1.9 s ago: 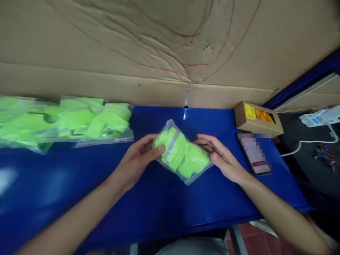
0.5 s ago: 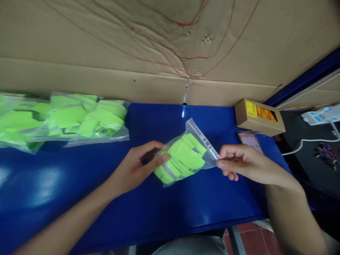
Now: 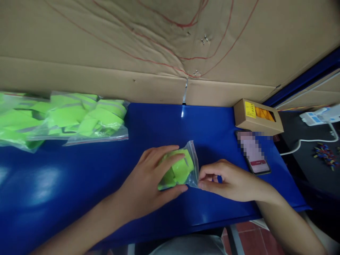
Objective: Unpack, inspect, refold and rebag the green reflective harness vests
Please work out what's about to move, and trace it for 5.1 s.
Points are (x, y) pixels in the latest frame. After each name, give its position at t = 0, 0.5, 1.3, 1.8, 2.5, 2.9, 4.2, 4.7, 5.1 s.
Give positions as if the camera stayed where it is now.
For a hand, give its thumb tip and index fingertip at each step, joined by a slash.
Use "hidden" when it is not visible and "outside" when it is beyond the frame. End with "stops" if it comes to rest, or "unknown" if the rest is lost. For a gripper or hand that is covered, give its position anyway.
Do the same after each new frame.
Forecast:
clear plastic zip bag: (178, 168) (177, 163) (177, 187) (179, 184) (178, 185) (182, 189) (186, 148) (187, 147) (191, 150)
green reflective harness vest: (177, 169) (177, 165) (176, 189) (178, 189) (175, 191) (177, 194) (187, 147) (188, 146) (191, 144)
left hand: (183, 183)/(184, 157) (184, 181)/(189, 166) (166, 174)/(180, 165) (180, 172)/(185, 163) (182, 170)/(188, 165) (179, 171)/(177, 155) (191, 175)/(191, 176) (192, 175)/(191, 179) (195, 180)/(190, 194)
right hand: (197, 186)/(200, 190) (193, 185)/(194, 195) (200, 173)/(199, 166) (200, 174)/(203, 176) (203, 168)/(201, 170) (204, 176)/(207, 180) (199, 176)/(197, 181) (198, 174)/(201, 181) (207, 163)/(209, 171)

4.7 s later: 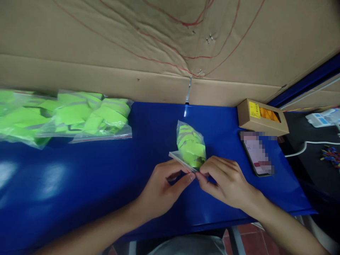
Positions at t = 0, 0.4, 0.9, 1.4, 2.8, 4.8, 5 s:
clear plastic zip bag: (190, 147) (195, 150) (197, 145) (191, 160) (195, 146) hidden (108, 68)
green reflective harness vest: (191, 145) (194, 144) (195, 140) (188, 153) (188, 146) (193, 141) (191, 150)
left hand: (195, 175)/(194, 178) (198, 179)/(192, 194) (192, 177)/(192, 181) (193, 196)/(194, 204) (168, 137)/(169, 133) unknown
right hand: (201, 173)/(204, 181) (210, 163)/(212, 171) (214, 162)/(205, 160) (207, 177)/(196, 173) (204, 156)/(201, 143) (207, 150)/(211, 143) (204, 156)/(209, 149)

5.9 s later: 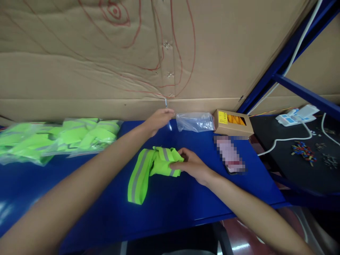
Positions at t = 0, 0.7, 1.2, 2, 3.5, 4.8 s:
clear plastic zip bag: (195, 122) (187, 122) stops
green reflective harness vest: (157, 166) (167, 152) (156, 153) (156, 165) (166, 161) (160, 168)
left hand: (177, 114)/(177, 114) (141, 143)/(151, 145) (140, 163)/(145, 169) (126, 136)/(120, 154) (150, 181)/(158, 178) (151, 195)/(164, 176)
right hand: (168, 167)/(176, 159) (176, 150)/(183, 146) (170, 156)/(177, 149) (172, 174)/(165, 149) (193, 144)/(194, 149) (170, 170)/(161, 164)

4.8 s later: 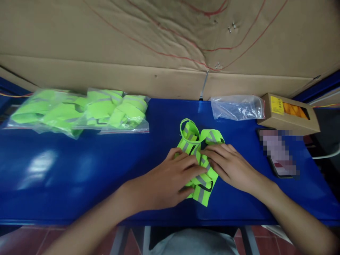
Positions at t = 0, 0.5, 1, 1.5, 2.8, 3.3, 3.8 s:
green reflective harness vest: (201, 159) (200, 160) (198, 152) (197, 155) (211, 142) (224, 131) (216, 143)
left hand: (193, 188)/(209, 171) (189, 185)/(203, 187) (188, 169)/(195, 166) (195, 168)/(202, 162) (187, 160)/(187, 145) (168, 142)/(171, 140) (202, 159)/(199, 155)
right hand: (210, 162)/(199, 153) (211, 163)/(200, 154) (215, 154)/(209, 146) (212, 166)/(205, 150) (242, 141)/(243, 133) (241, 134)/(246, 128) unknown

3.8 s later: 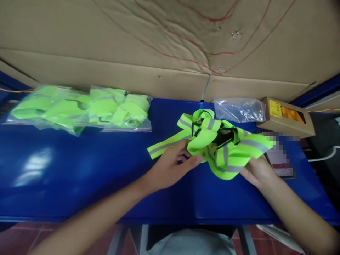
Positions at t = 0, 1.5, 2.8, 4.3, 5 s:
green reflective harness vest: (218, 143) (209, 148) (216, 141) (204, 143) (204, 144)
left hand: (204, 158)/(201, 154) (193, 150)/(181, 161) (185, 141)/(181, 149) (194, 165)/(211, 151) (202, 168)/(206, 155)

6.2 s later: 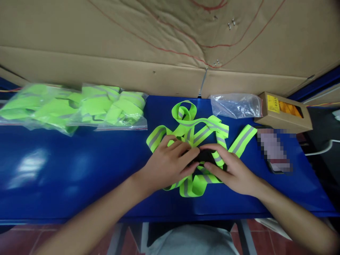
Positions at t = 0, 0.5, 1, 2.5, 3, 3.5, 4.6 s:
green reflective harness vest: (200, 143) (198, 148) (201, 141) (178, 131) (174, 134) (181, 150) (173, 163)
left hand: (197, 161)/(198, 154) (193, 158)/(196, 152) (151, 127)/(142, 109) outside outside (128, 238)/outside (181, 233)/(174, 219)
right hand: (206, 166)/(199, 149) (214, 161)/(209, 149) (254, 135)/(260, 120) (325, 111)/outside (295, 113)/(315, 107) (229, 199)/(229, 209) (201, 216)/(192, 214)

